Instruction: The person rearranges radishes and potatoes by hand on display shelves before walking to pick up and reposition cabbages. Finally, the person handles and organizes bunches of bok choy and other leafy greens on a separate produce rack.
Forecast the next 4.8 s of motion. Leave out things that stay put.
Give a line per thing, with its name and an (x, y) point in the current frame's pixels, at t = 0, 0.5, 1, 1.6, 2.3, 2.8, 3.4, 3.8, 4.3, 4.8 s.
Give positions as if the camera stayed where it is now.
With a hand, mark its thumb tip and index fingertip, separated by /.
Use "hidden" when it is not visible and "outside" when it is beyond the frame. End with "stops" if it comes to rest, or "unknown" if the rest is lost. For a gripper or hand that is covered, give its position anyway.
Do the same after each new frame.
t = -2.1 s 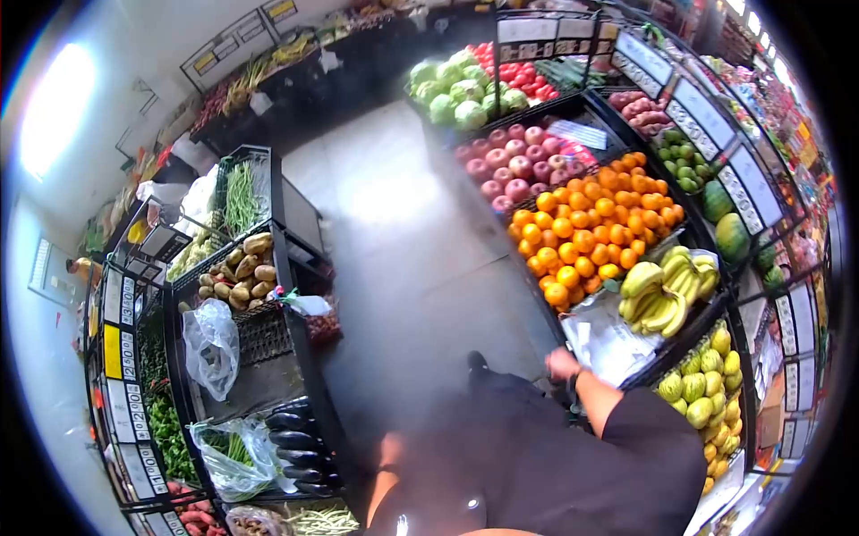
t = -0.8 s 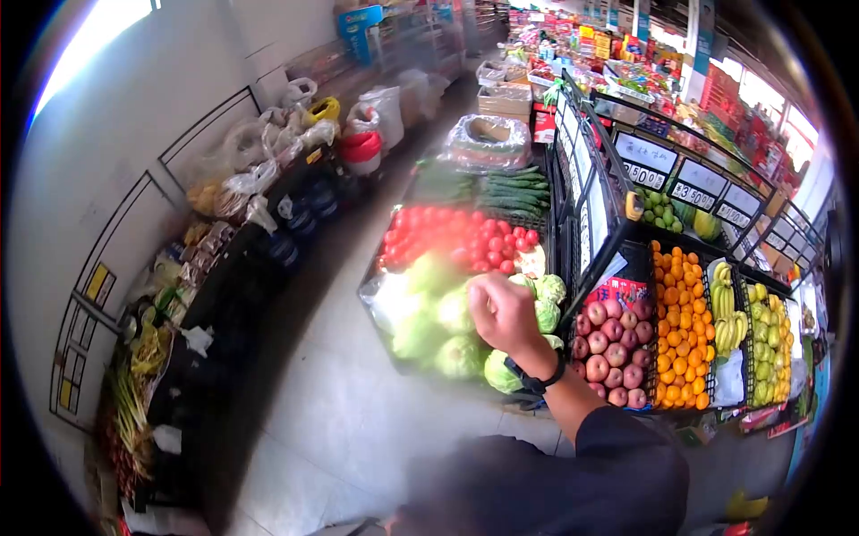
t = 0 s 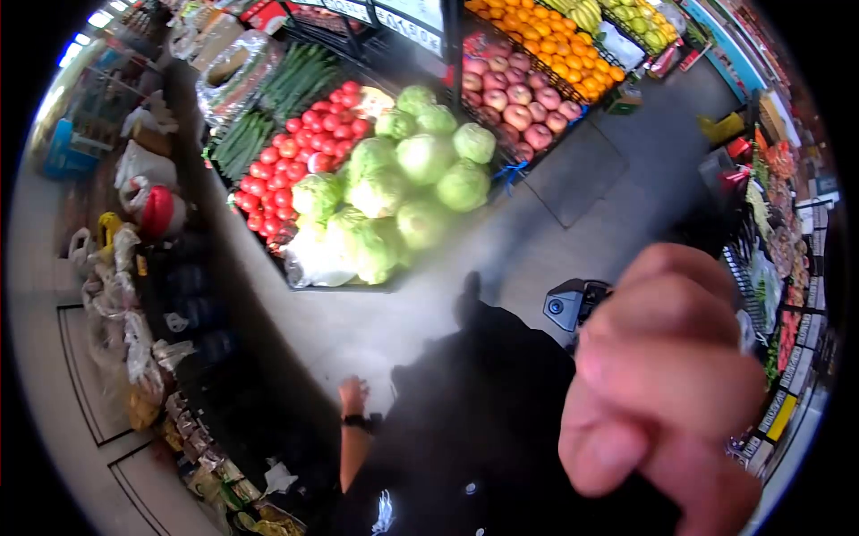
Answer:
pale green cabbage: (373, 252) (373, 252) (371, 248) (332, 261) (291, 250) (289, 242) stops
large leafy green cabbage: (318, 197) (318, 197) (318, 197) (318, 197) (318, 197) (318, 197) (318, 197) (289, 245) (323, 268) (329, 262)
left hand: (353, 376)/(356, 376) (377, 253)/(356, 267) (364, 244)/(350, 245) (312, 247)/(322, 255) (284, 260)/(288, 244) (286, 220)/(285, 213) (311, 170)/(324, 174) (267, 243)/(278, 210) (308, 266)/(322, 243) (315, 265)/(323, 242)
right hand: (548, 277)/(542, 257) (474, 241)/(473, 239) (383, 245)/(401, 246) (319, 269)/(353, 270) (281, 261)/(292, 265) (298, 256)/(320, 264) (295, 206)/(322, 215) (263, 251)/(289, 266) (307, 273)/(335, 286) (322, 271)/(343, 280)

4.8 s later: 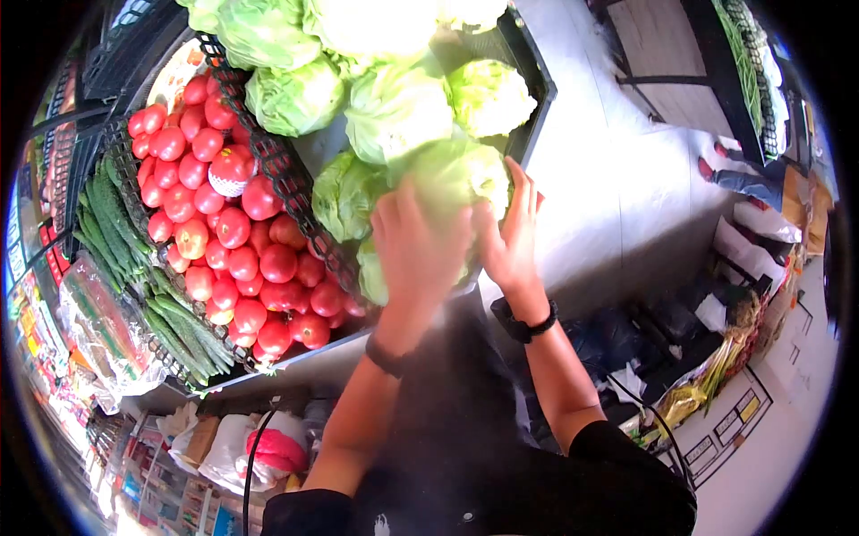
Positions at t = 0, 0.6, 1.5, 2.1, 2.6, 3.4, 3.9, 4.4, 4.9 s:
large leafy green cabbage: (454, 188) (456, 190) (467, 201) stops
wrinkled pale cabbage: (373, 19) (373, 19) (394, 31) (458, 62) (454, 55) (491, 18) (491, 18) (490, 17) (490, 41)
round cabbage with brown stem: (470, 8) (470, 8) (470, 8) (470, 8) (470, 8) outside outside outside outside
left hand: (467, 214)/(413, 178) (473, 211)/(415, 179) (358, 36)/(351, 37) (474, 97)/(440, 53) (428, 81)/(386, 44) outside outside outside (521, 64)/outside
right hand: (479, 204)/(512, 163) (493, 200)/(510, 161) (384, 68)/outside (489, 103)/(524, 42) outside outside outside outside outside

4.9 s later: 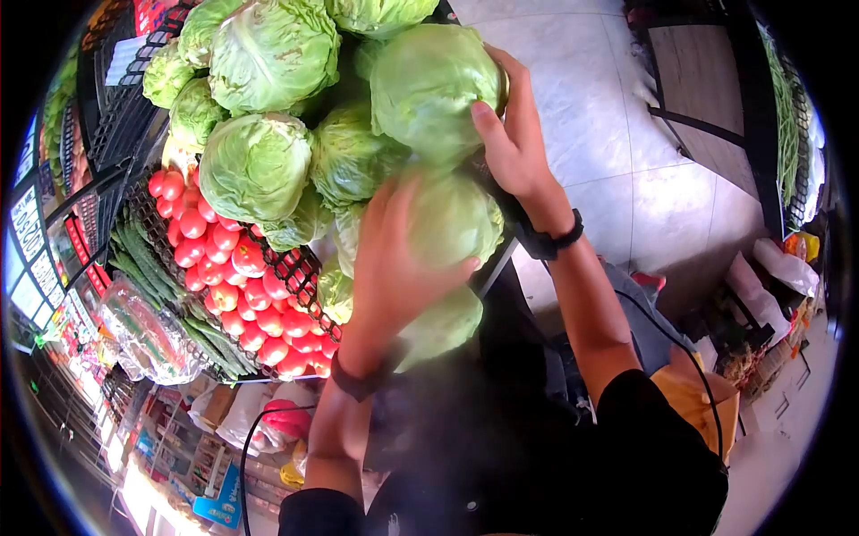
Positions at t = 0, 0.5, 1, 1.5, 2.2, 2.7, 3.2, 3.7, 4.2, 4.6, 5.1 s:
wrinkled pale cabbage: (447, 222) (437, 206) (418, 193) (413, 212) stops
round veined green cabbage: (255, 167) (255, 167) (255, 167) (255, 167) (240, 181) (291, 284) (285, 286) (296, 282) (307, 286) stops
large whitish-green cabbage: (274, 54) (274, 54) (274, 54) (274, 54) (274, 54) (274, 54) (274, 54) (274, 54) (274, 54) (255, 56) (249, 138)
left hand: (469, 258)/(418, 178) (461, 244)/(393, 175) (451, 243)/(380, 172) (324, 261)/(246, 226) (244, 222)/(192, 205) (267, 330)/(242, 279) (305, 322)/(241, 301) (300, 318)/(254, 294) (222, 186)/(198, 135) (229, 93)/(220, 77) (252, 184)/(198, 160)
right hand: (469, 106)/(488, 52) (456, 107)/(491, 54) (437, 195)/(464, 114) (433, 210)/(453, 137) (238, 219)/(260, 137) (285, 287)/(284, 244) (289, 328)/(272, 287) (302, 297)/(294, 260) (248, 104)/outside (254, 124)/(278, 12) (254, 150)/(297, 101)

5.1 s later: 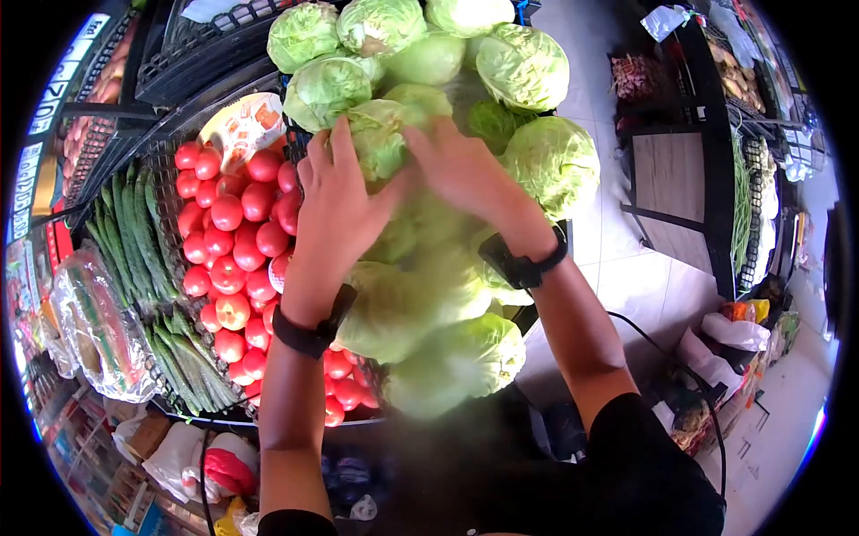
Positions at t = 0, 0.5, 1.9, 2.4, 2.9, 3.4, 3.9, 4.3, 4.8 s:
large whitish-green cabbage: (381, 139) (393, 152) (369, 181) stops
round light green cabbage: (522, 67) (522, 67) (526, 73) (474, 84) (484, 91) stops
smooth whitish cabbage: (470, 12) (470, 12) (470, 12) (470, 12) (470, 12) (477, 6) (498, 17) (475, 11) (471, 12)
left hand: (401, 181)/(340, 129) (409, 181)/(336, 124) (562, 113)/(475, 58) (506, 118)/(444, 92) (469, 40)/(432, 40) (526, 2)/outside (543, 4)/outside outside (494, 2)/outside
right hand: (408, 151)/(438, 129) (521, 157)/(539, 106) (578, 109)/(563, 29) (513, 71)/(507, 60) (543, 52)/(524, 43) (526, 10)/outside (545, 11)/outside (515, 5)/outside outside

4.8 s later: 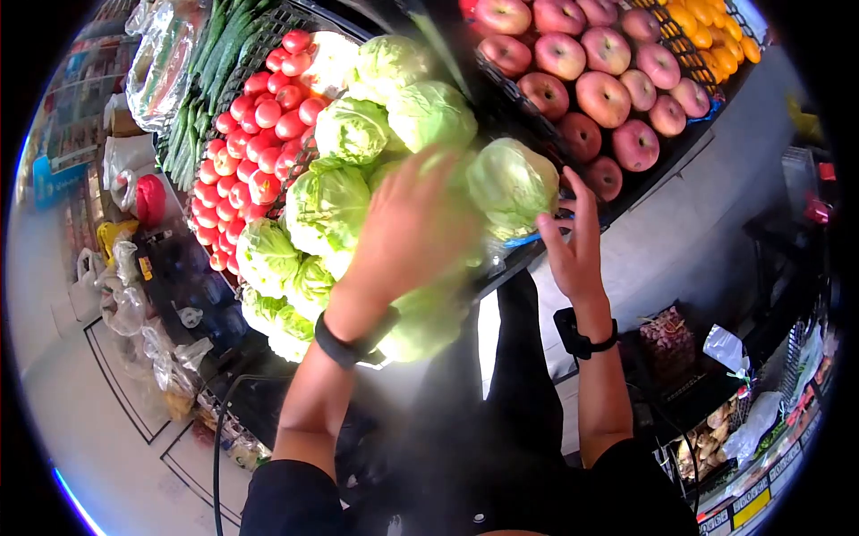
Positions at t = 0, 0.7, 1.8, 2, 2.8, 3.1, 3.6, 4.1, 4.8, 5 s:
smooth whitish cabbage: (513, 185) (510, 175) (510, 175) (510, 175) (510, 175) (489, 159) (508, 181) (523, 196) (545, 199) (545, 199)
small green cabbage: (432, 117) (426, 117) (425, 115) (426, 118) (414, 127) stops
left hand: (462, 220)/(452, 150) (390, 145)/(402, 91) (381, 170)/(384, 118) (390, 168)/(395, 114) (387, 181)/(382, 131) (357, 165)/(352, 124) (377, 173)/(360, 119) (354, 175)/(336, 129) (737, 326)/(741, 320) (723, 274)/(721, 267)
right hand: (540, 217)/(570, 173) (411, 159)/(430, 112) (411, 154)/(409, 102) (420, 153)/(429, 90) (420, 153)/(438, 100) (435, 152)/(446, 111) (493, 159)/(510, 148) (499, 166)/(537, 149) (714, 322)/(709, 325) (738, 312)/(729, 317)

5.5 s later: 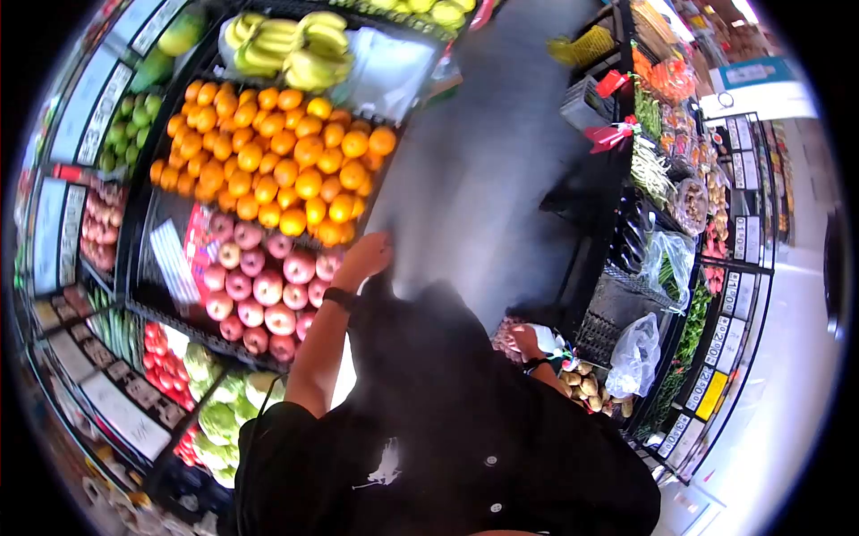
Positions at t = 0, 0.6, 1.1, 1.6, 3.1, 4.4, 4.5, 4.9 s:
left hand: (387, 247)/(384, 245) (409, 153)/(404, 159) (448, 79)/(445, 82) (481, 12)/(479, 14) outside outside outside outside
right hand: (508, 328)/(507, 334) (538, 179)/(534, 184) outside unknown

